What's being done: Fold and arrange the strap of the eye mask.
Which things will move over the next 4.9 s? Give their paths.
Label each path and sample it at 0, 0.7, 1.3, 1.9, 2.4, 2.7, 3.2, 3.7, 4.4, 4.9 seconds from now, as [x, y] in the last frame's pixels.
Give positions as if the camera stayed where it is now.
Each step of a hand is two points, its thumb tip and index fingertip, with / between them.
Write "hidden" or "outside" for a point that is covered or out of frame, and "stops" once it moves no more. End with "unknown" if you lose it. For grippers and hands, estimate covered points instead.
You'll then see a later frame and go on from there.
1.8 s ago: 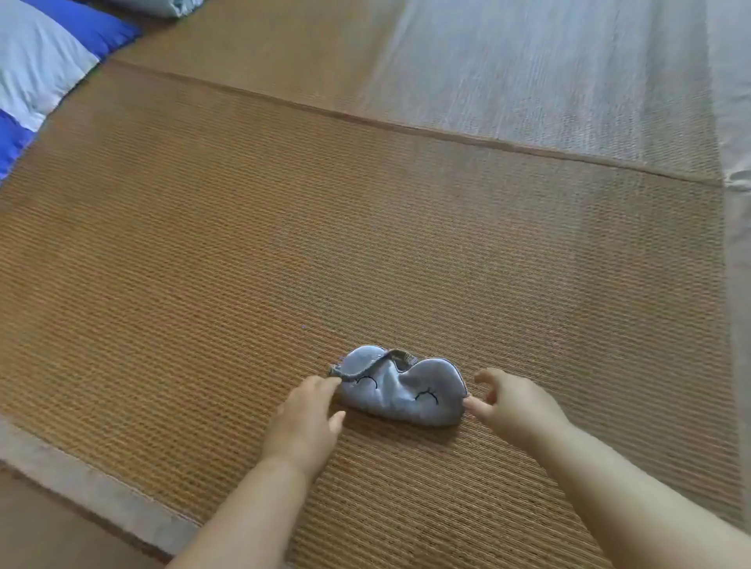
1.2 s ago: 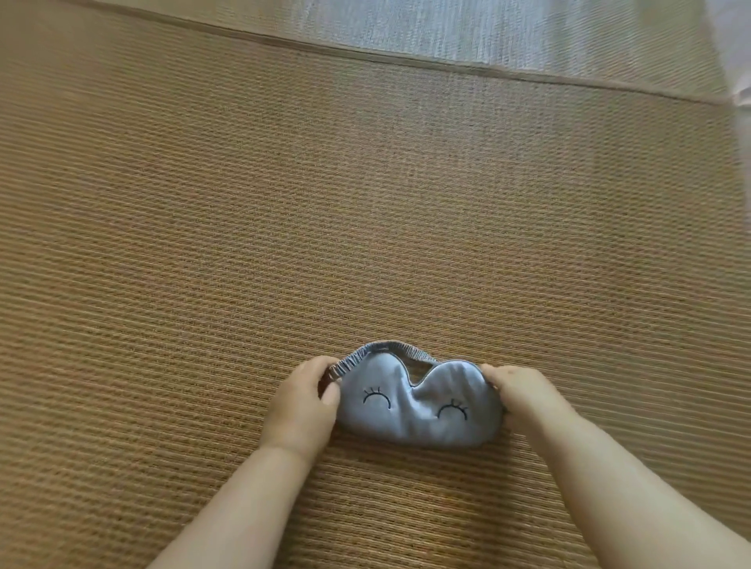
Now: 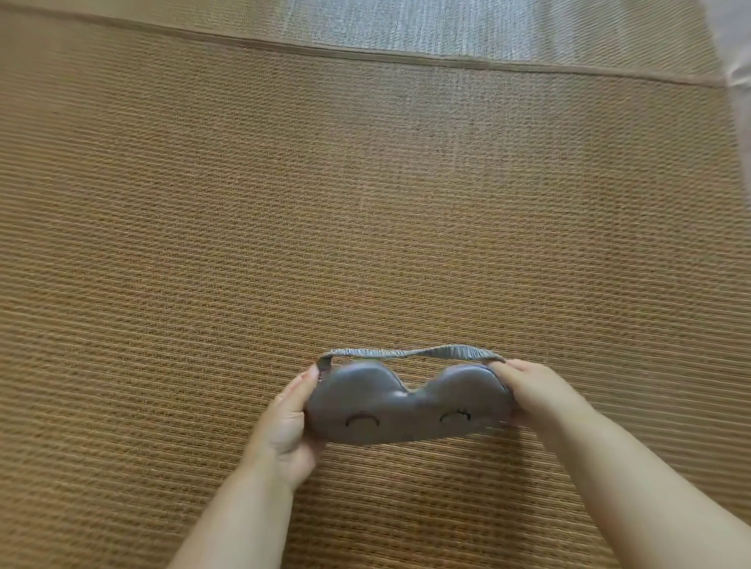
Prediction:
gray satin eye mask: [410, 408] [418, 386] [411, 380] [407, 380] [408, 395] [406, 393] [427, 380] [434, 373] [438, 369] [429, 382]
left hand: [321, 367]/[331, 364] [333, 394]/[343, 378] [350, 383]/[347, 394] [347, 375]/[314, 371] [325, 391]/[317, 393] [333, 394]/[325, 380] [410, 370]/[404, 361] [401, 350]/[436, 354] [405, 350]/[428, 356] [438, 364]/[433, 390]
right hand: [480, 364]/[475, 384] [504, 392]/[507, 393] [493, 372]/[497, 384] [486, 370]/[506, 373] [494, 383]/[496, 377] [485, 384]/[478, 377] [454, 364]/[446, 357] [457, 365]/[441, 358] [455, 372]/[450, 372] [426, 400]/[437, 386]

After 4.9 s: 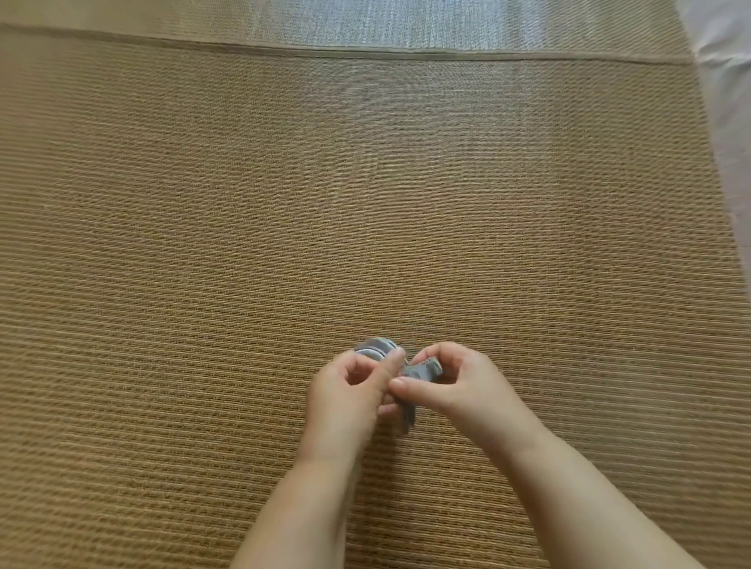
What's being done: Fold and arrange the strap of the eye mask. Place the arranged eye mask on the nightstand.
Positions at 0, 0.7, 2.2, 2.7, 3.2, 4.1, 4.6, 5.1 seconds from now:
gray satin eye mask: [395, 370] [381, 382] [359, 400] hidden hidden hidden hidden hidden
left hand: [403, 352]/[399, 377] [407, 405]/[403, 374] [326, 415]/[333, 367] unknown
right hand: [390, 386]/[404, 373] [437, 365]/[448, 362] [426, 386]/[423, 386] unknown

